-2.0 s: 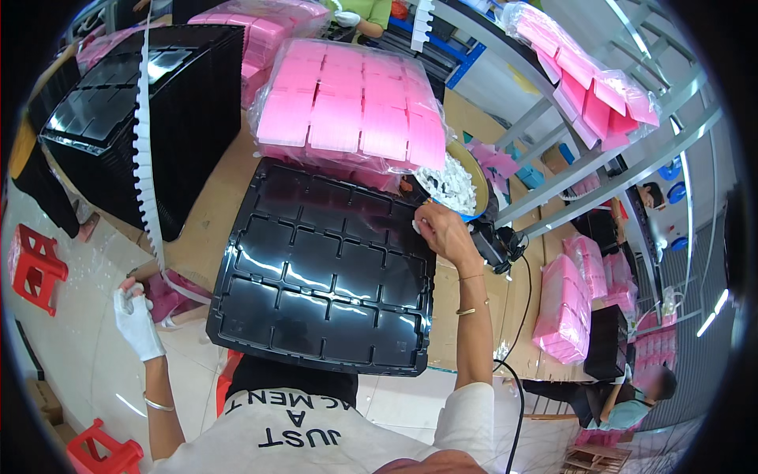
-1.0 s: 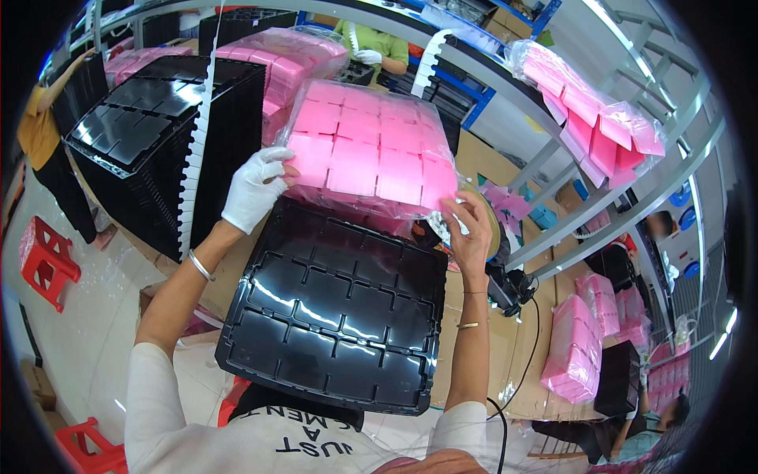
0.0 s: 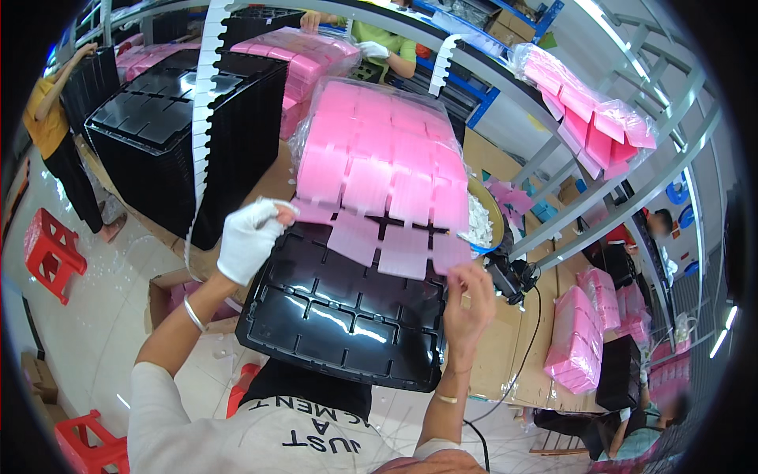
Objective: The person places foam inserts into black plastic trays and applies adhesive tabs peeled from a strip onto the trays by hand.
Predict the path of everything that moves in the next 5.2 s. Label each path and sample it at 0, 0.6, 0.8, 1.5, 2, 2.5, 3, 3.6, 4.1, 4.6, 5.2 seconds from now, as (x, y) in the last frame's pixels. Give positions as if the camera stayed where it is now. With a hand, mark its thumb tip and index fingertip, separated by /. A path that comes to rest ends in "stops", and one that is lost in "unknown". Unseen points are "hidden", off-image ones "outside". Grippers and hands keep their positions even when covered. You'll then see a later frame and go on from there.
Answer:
pink foam insert sheet: (385, 201) (361, 280) (366, 282) (363, 291) (363, 292) (350, 286) (352, 286) (351, 289) (354, 291) (354, 291) (355, 284)
left hand: (287, 219)/(292, 214) (264, 310)/(264, 308) (263, 315)/(264, 312) (278, 299)/(279, 293) (277, 298)/(279, 294) (299, 214)/(284, 225) (298, 218)/(295, 218) (299, 217)/(292, 199) (331, 262)/(314, 213) (327, 241)/(316, 209) (265, 353)/(274, 329)
right hand: (453, 276)/(457, 271) (428, 356)/(432, 351) (429, 362)/(432, 359) (417, 369)/(420, 364) (418, 370)/(419, 364) (445, 299)/(451, 289) (437, 258)/(443, 263) (437, 268)/(451, 252) (398, 277)/(425, 254) (408, 262)/(434, 243) (399, 386)/(411, 372)

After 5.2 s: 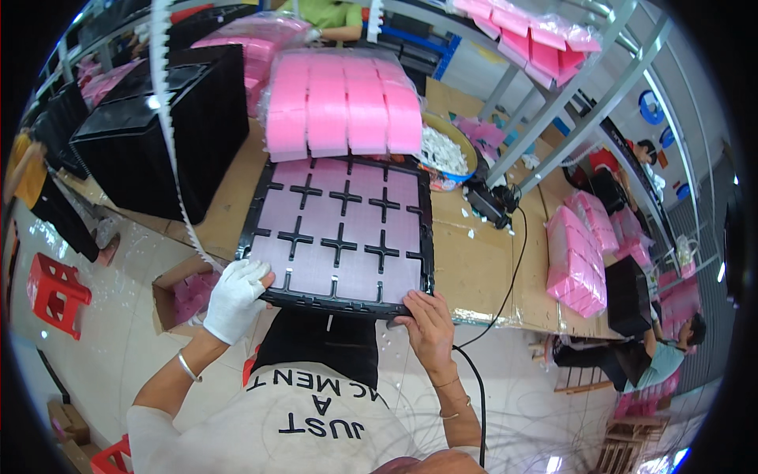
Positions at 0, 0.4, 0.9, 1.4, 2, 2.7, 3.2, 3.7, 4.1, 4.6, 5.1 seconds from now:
black plastic tray: (341, 230) (341, 221) (61, 92) (144, 91) (136, 97) (143, 97) stops
white adhesive tab strip: (162, 107) (162, 107) (162, 107) (162, 107) (162, 107) (177, 149) (154, 170) (178, 171) (179, 176) (183, 198) (163, 207)
small white adhesive tab: hidden hidden hidden hidden hidden hidden hidden (278, 294) (268, 278) (267, 280) (268, 303)
left hand: (265, 307)/(269, 277) (255, 264)/(267, 252) (40, 164)/(44, 163) (130, 129)/(129, 149) (146, 124)/(139, 149) (206, 247)/(209, 247) (254, 315)/(274, 271) (264, 286)/(267, 285) (246, 310)/(247, 312) (252, 299)/(258, 304) (233, 290)/(244, 301)
right hand: (399, 317)/(407, 300) (412, 287)/(433, 267) (388, 201)/(398, 175) (258, 90)/(256, 72) (203, 77)/(200, 70) (238, 265)/(232, 240) (272, 303)/(267, 318) (282, 299)/(286, 294) (275, 270)/(277, 265) (272, 273)/(272, 268) (270, 295)/(271, 292)

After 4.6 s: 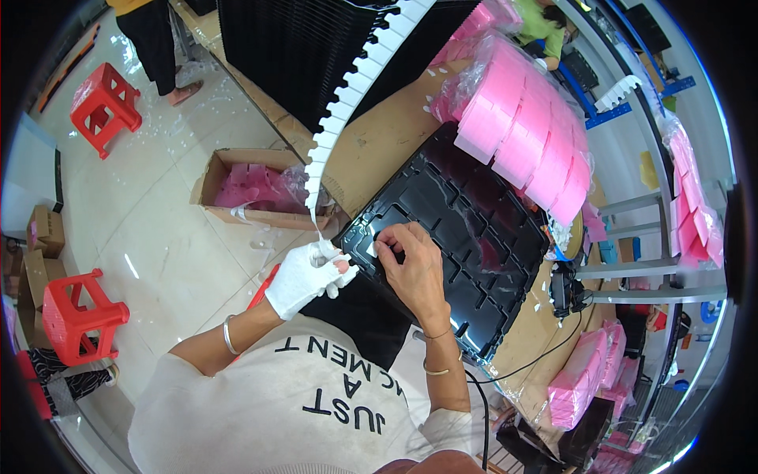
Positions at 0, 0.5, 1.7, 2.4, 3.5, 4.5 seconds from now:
white adhesive tab strip: (341, 109) (322, 109) (335, 117) (338, 105) (494, 201) (443, 134)
small white adhesive tab: (373, 249) (368, 280) (378, 250) hidden hidden hidden
small white adhesive tab: hidden hidden hidden hidden (467, 356) (488, 339)
left hand: (347, 259)/(346, 265) (339, 244)/(340, 260) (341, 252)/(342, 260) (345, 247)/(346, 253) (463, 346)/(470, 352) (464, 330)/(468, 333)
right hand: (383, 245)/(387, 241) (376, 274)/(377, 270) (387, 244)/(392, 244) (378, 252)/(382, 250) (479, 356)/(472, 355) (494, 339)/(498, 338)

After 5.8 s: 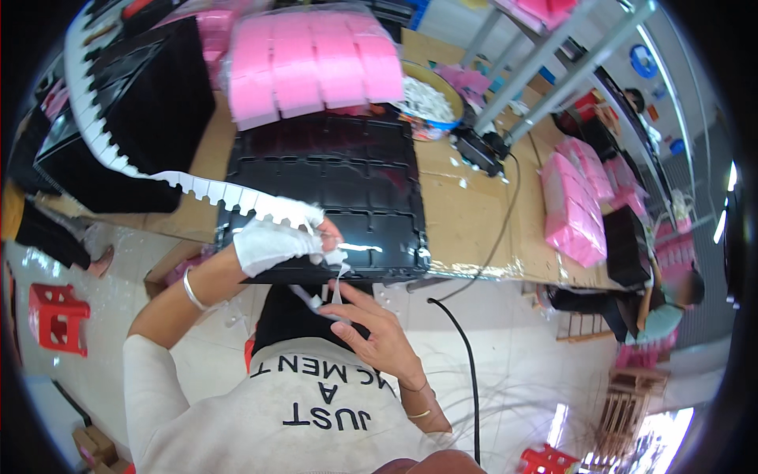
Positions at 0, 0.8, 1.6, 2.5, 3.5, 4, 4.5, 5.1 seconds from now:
white adhesive tab strip: (178, 181) (82, 185) (120, 126) (140, 120) (100, 180) (129, 156) (116, 87) (116, 87)
small white adhesive tab: hidden (300, 210) (399, 139) (342, 196) hidden hidden hidden hidden
small white adhesive tab: hidden hidden hidden hidden (244, 215) (278, 131) (275, 132) (278, 154)
left hand: (339, 247)/(337, 242) (216, 258)/(220, 257) (205, 273)/(199, 270) (205, 259)/(201, 255) (206, 242)/(206, 240) (189, 244)/(183, 243) (205, 254)/(190, 244) (238, 241)/(228, 227)
right hand: (335, 325)/(326, 309) (313, 195)/(315, 194) (400, 134)/(403, 130) (348, 191)/(348, 188) (251, 206)/(255, 205) (283, 122)/(285, 120) (279, 124)/(281, 123) (286, 145)/(288, 141)

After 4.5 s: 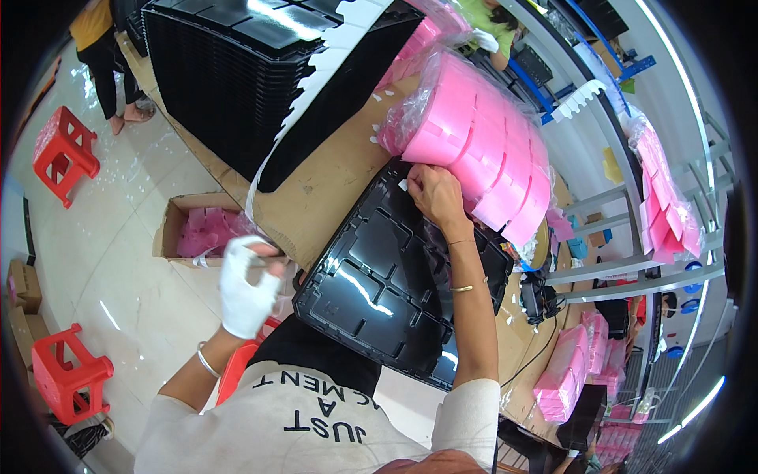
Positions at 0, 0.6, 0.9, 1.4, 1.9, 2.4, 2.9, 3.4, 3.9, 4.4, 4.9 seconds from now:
pink foam insert sheet: (480, 142) (480, 142) (480, 142) (483, 149) (490, 156) (498, 143) (508, 147) (467, 236) (443, 289) (437, 288) (423, 276)
small white adhesive tab: (404, 185) (408, 224) hidden hidden hidden hidden hidden hidden hidden hidden hidden
left hand: (279, 269)/(269, 251) (322, 281)/(321, 263) (357, 194)/(360, 186) (396, 160)/(390, 168) (426, 123)/(412, 142) (449, 78)/(448, 65) (472, 70)/(481, 72) (384, 202)/(371, 194) (373, 254)/(363, 239) (375, 253)/(369, 215) (363, 226)/(367, 202)
right hand: (412, 181)/(415, 181) (420, 222)/(424, 218) (537, 246)/(539, 244) (520, 229)/(517, 234) (542, 225)/(543, 228) (561, 195)/(563, 190) (575, 192)/(581, 181) (523, 319)/(528, 313) (487, 347)/(490, 343) (485, 349)/(486, 345) (477, 351)/(478, 347)

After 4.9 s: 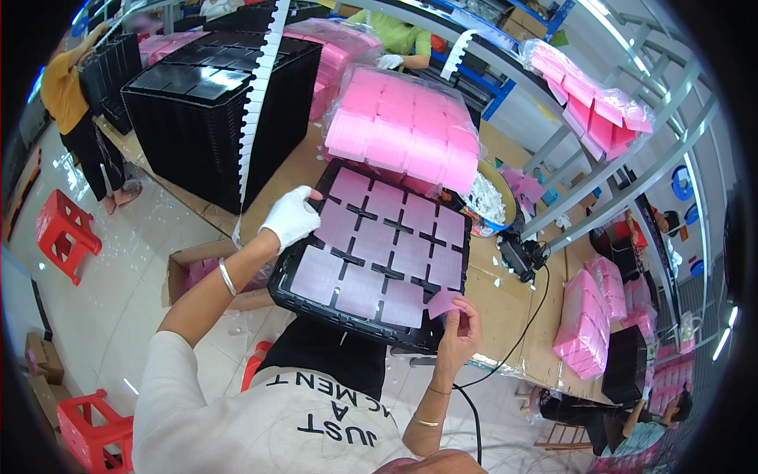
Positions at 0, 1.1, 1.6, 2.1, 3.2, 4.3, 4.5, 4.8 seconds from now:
black plastic tray: (377, 255) (377, 255) (377, 255) (377, 255) outside (202, 65) stops
left hand: (316, 221)/(317, 203) (340, 221)/(343, 206) (359, 216)/(343, 181) (325, 264)/(327, 217) (115, 131)/(100, 118) (205, 91)/(191, 74) (208, 92)/(200, 74) (216, 141)/(207, 122)
right hand: (454, 306)/(455, 302) (477, 317)/(477, 302) (429, 241)/(451, 224) (433, 292)/(456, 260) (502, 269)/(543, 248) (254, 163)/(252, 168) (258, 174)/(252, 184) (272, 192)/(262, 204)

